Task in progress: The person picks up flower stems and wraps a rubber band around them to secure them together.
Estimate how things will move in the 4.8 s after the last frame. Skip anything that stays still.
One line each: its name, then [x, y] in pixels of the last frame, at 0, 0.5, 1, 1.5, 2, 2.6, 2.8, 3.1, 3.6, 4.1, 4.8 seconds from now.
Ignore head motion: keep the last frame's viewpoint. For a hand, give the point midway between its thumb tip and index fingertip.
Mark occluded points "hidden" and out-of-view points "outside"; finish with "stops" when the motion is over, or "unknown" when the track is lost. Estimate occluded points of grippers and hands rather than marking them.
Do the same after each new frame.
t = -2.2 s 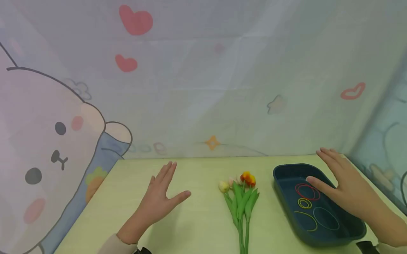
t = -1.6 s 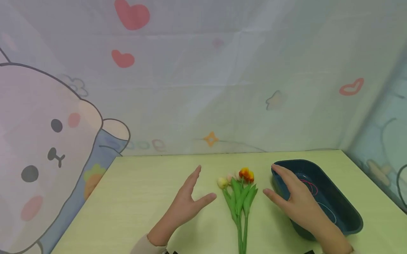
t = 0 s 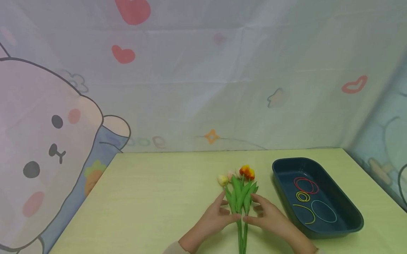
bunch of artificial tulips: [240, 205] [240, 206] [240, 206] [239, 208] [237, 207] [238, 206] [236, 205] [236, 201] [228, 190] [221, 188] [219, 188]
left hand: [230, 196] [231, 200] [233, 205] [236, 210] [237, 210] [237, 208] [237, 207] [235, 202] [226, 190] [221, 185] [223, 187]
right hand: [243, 200] [241, 205] [240, 209] [239, 209] [237, 210] [237, 209] [237, 208] [235, 203] [233, 198] [223, 212] [227, 212]

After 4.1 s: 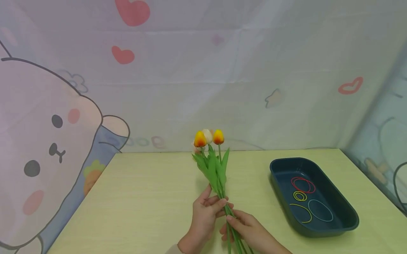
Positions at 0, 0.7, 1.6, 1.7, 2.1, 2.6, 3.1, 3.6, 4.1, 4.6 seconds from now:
bunch of artificial tulips: [219, 187] [216, 187] [215, 184] [215, 184] [214, 186] [212, 188] [213, 188] [213, 189] [209, 186] [206, 184]
left hand: [219, 184] [221, 187] [226, 188] [226, 189] [226, 193] [226, 194] [225, 196] [226, 196] [223, 192] [220, 190]
right hand: [221, 211] [225, 211] [227, 210] [227, 210] [227, 212] [227, 214] [228, 215] [228, 215] [240, 205] [279, 186]

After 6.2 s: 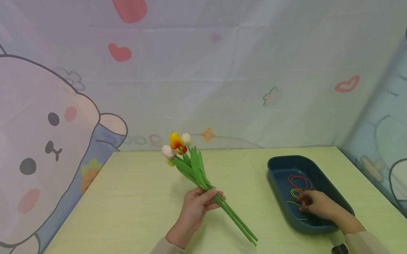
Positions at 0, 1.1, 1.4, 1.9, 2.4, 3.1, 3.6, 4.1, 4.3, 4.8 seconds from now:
bunch of artificial tulips: [202, 182] [196, 177] [192, 175] [187, 173] [184, 174] [187, 177] [196, 180] [206, 184] [209, 185] [214, 189]
large yellow rubber band: [298, 210] [302, 200] [300, 195] [285, 198] [269, 210] [249, 212] [243, 210] [235, 214] [235, 214] [231, 212]
left hand: [216, 187] [208, 181] [205, 178] [200, 175] [197, 174] [202, 177] [210, 182] [220, 189] [223, 191] [228, 196]
right hand: [291, 200] [296, 190] [295, 184] [283, 188] [271, 197] [252, 197] [246, 195] [236, 192] [231, 191] [226, 187]

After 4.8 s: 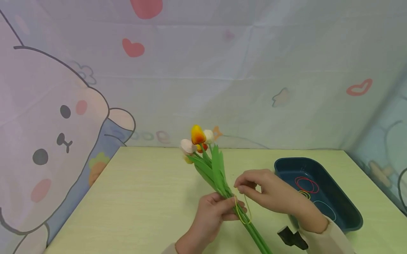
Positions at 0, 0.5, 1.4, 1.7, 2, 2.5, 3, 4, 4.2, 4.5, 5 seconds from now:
bunch of artificial tulips: [222, 187] [217, 181] [187, 167] [173, 166] [171, 165] [189, 165] [186, 166] [174, 163] [180, 163] [195, 169] [191, 169]
large yellow rubber band: [243, 210] [241, 203] [215, 188] [206, 185] [203, 186] [219, 193] [212, 196] [203, 184] [206, 184] [217, 201] [211, 201]
left hand: [236, 194] [228, 191] [197, 168] [191, 164] [190, 163] [203, 172] [196, 173] [189, 163] [195, 166] [207, 175] [201, 174]
right hand: [234, 186] [247, 181] [236, 197] [210, 212] [205, 219] [245, 193] [245, 188] [205, 224] [218, 213] [237, 195] [231, 196]

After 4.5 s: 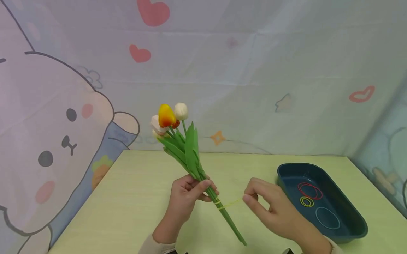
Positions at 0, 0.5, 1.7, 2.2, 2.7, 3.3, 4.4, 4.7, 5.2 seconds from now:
bunch of artificial tulips: [197, 172] [194, 172] [200, 173] [195, 170] [187, 169] [184, 172] [206, 177] [214, 181] [212, 178]
large yellow rubber band: [220, 205] [213, 205] [221, 203] [217, 206] [207, 196] [208, 191] [223, 213] [231, 219] [229, 216]
left hand: [209, 178] [203, 177] [212, 179] [205, 176] [194, 169] [192, 170] [214, 180] [223, 187] [222, 184]
right hand: [240, 198] [234, 200] [227, 205] [237, 212] [243, 224] [243, 223] [232, 220] [233, 216] [234, 223]

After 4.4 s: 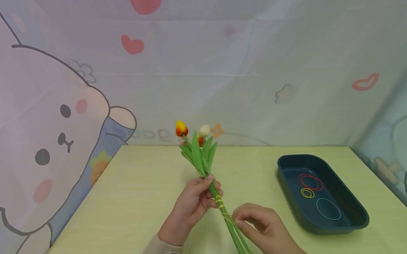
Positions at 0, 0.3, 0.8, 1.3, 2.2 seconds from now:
bunch of artificial tulips: [205, 172] [213, 176] [210, 173] [206, 172] [184, 188]
large yellow rubber band: [223, 208] [230, 214] [229, 211] [218, 212] [183, 223]
left hand: [212, 175] [222, 182] [221, 179] [215, 179] [190, 194]
right hand: [232, 215] [232, 211] [234, 218] [244, 219] [303, 203]

